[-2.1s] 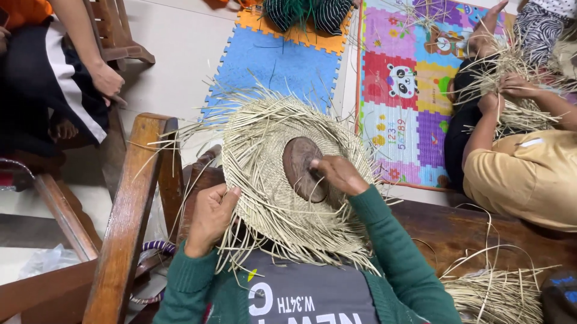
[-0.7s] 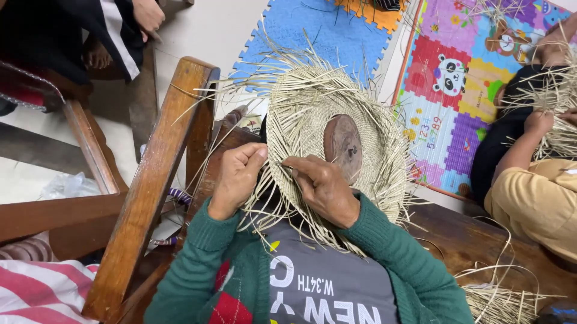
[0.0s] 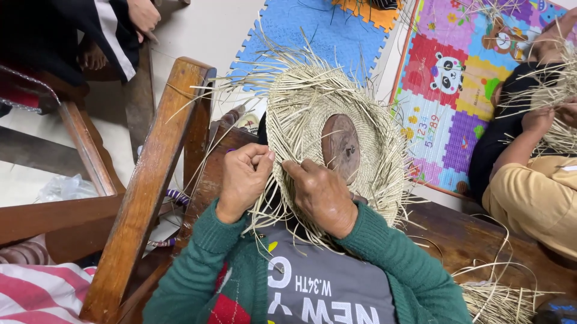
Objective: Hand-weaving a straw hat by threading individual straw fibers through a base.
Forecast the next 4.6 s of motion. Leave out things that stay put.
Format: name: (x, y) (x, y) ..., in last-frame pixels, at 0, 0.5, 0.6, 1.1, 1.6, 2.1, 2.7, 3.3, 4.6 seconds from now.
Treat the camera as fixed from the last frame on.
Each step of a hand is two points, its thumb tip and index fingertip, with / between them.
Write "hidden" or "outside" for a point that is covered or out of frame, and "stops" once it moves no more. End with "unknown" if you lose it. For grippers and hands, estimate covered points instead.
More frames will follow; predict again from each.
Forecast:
partly woven straw hat with wooden disc: (334, 151) (334, 151) (334, 152) (335, 151) (333, 151) (334, 150) (333, 150) (334, 150) (345, 155)
left hand: (270, 155)/(275, 155) (269, 156)/(272, 153) (269, 156)/(272, 153) (272, 158)/(277, 156) (272, 157)/(276, 157) (268, 155)/(272, 153) (266, 162)/(274, 154) (267, 163)/(276, 156) (268, 161)/(279, 172)
right hand: (304, 172)/(282, 165) (306, 173)/(286, 165) (305, 172)/(283, 166) (304, 174)/(282, 169) (300, 179)/(283, 169) (292, 170)/(280, 161) (302, 178)/(285, 161) (308, 182)/(285, 160) (296, 162)/(293, 156)

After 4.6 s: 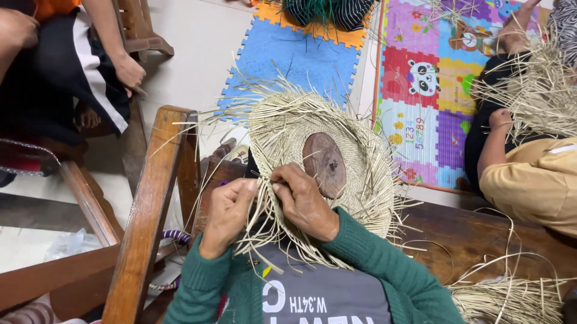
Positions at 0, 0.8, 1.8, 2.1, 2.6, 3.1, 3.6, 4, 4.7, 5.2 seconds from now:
left hand: (251, 186)/(262, 195) (256, 179)/(259, 178) (256, 183)/(260, 181) (251, 183)/(254, 181) (215, 203)/(223, 199) (247, 189)/(246, 192) (247, 182)/(247, 181) (243, 184)/(245, 181) (244, 201)/(249, 181) (237, 195)/(246, 191)
right hand: (276, 183)/(272, 178) (275, 190)/(269, 186) (274, 189)/(270, 186) (274, 191)/(269, 187) (274, 191)/(270, 188) (274, 189)/(270, 187) (271, 189)/(267, 186) (271, 188)/(265, 187) (283, 196)/(258, 188) (278, 193)/(261, 181)

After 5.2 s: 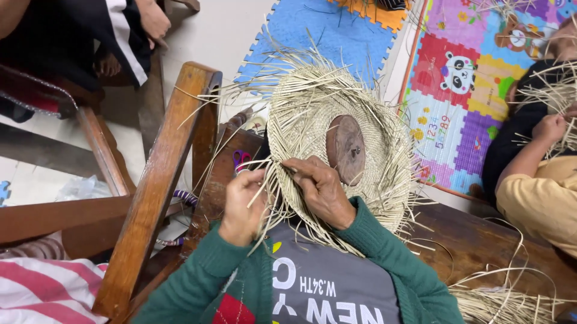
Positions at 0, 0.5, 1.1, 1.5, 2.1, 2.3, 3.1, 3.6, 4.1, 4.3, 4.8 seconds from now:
left hand: (256, 172)/(265, 170) (270, 168)/(275, 170) (267, 167)/(268, 166) (269, 167)/(265, 162) (266, 165)/(264, 183) (267, 162)/(268, 178) (262, 149)/(275, 168) (257, 151)/(271, 166) (271, 164)/(276, 164) stops
right hand: (299, 176)/(283, 162) (295, 181)/(275, 169) (320, 189)/(291, 182) (359, 227)/(330, 215) (378, 215)/(357, 200) (398, 197)/(393, 181) (310, 186)/(288, 174) (308, 185)/(285, 172) (306, 183)/(281, 172) (304, 183)/(283, 170) (301, 184)/(282, 169)

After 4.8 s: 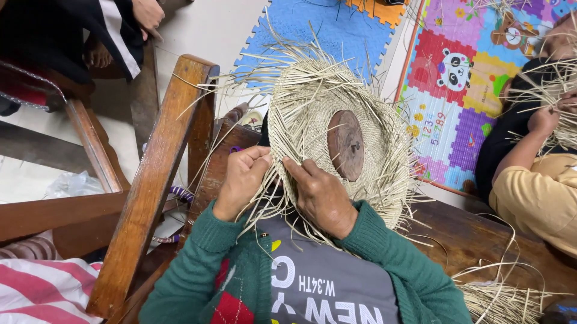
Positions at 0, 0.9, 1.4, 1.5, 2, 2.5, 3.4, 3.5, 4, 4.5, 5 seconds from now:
left hand: (269, 155)/(277, 152) (271, 157)/(280, 157) (269, 161)/(278, 159) (271, 161)/(281, 158) (272, 159)/(280, 158) (259, 155)/(263, 158) (266, 159)/(269, 162) (271, 158)/(271, 162) (270, 158)/(269, 157) (270, 156)/(268, 155) (272, 147)/(264, 150)

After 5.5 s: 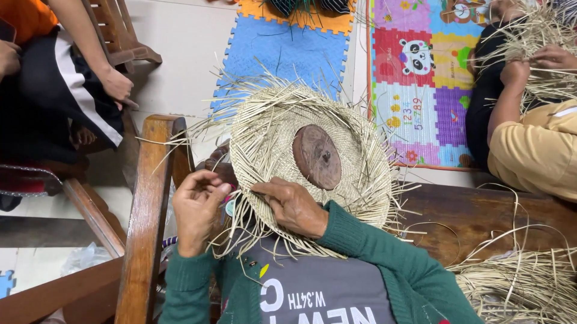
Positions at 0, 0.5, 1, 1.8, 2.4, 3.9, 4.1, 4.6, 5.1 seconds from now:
partly woven straw hat with wooden disc: (310, 165) (309, 164) (310, 164) (303, 162) (297, 163) (299, 163) (300, 162) (302, 163) (311, 168)
left hand: (229, 184)/(215, 173) (244, 198)/(240, 222) (243, 188)/(245, 188) (241, 193)/(236, 185) (243, 190)/(232, 184) (233, 187)/(228, 177) (233, 184)/(231, 176) (233, 182)/(237, 196) (242, 184)/(248, 200)
right hand: (272, 193)/(250, 184) (271, 197)/(256, 187) (270, 193)/(249, 182) (279, 194)/(250, 184) (284, 197)/(253, 192) (330, 217)/(302, 213) (331, 217)/(300, 214) (341, 205)/(318, 190) (286, 189)/(255, 178)

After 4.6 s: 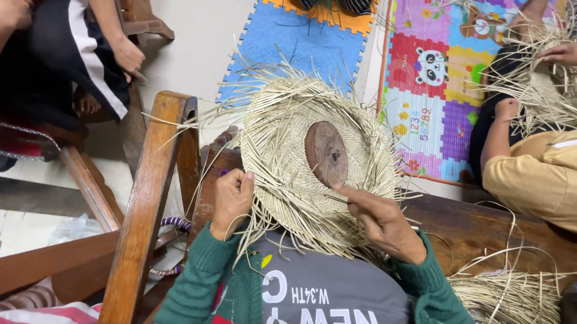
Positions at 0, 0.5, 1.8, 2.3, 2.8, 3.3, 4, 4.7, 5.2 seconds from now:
partly woven straw hat with wooden disc: (319, 162) (329, 169) (331, 164) (327, 163) (329, 165) (331, 162) (330, 162) stops
left hand: (248, 172)/(251, 187) (258, 176)/(262, 192) (255, 182)/(257, 170) (256, 185)/(260, 198) (258, 180)/(260, 196) (275, 224)/(275, 187) (277, 219)/(276, 186) (258, 184)/(260, 201) (253, 176)/(255, 192)
right hand: (357, 210)/(336, 192) (305, 187)/(276, 172) (285, 194)/(264, 182) (288, 196)/(266, 181) (291, 195)/(270, 180) stops

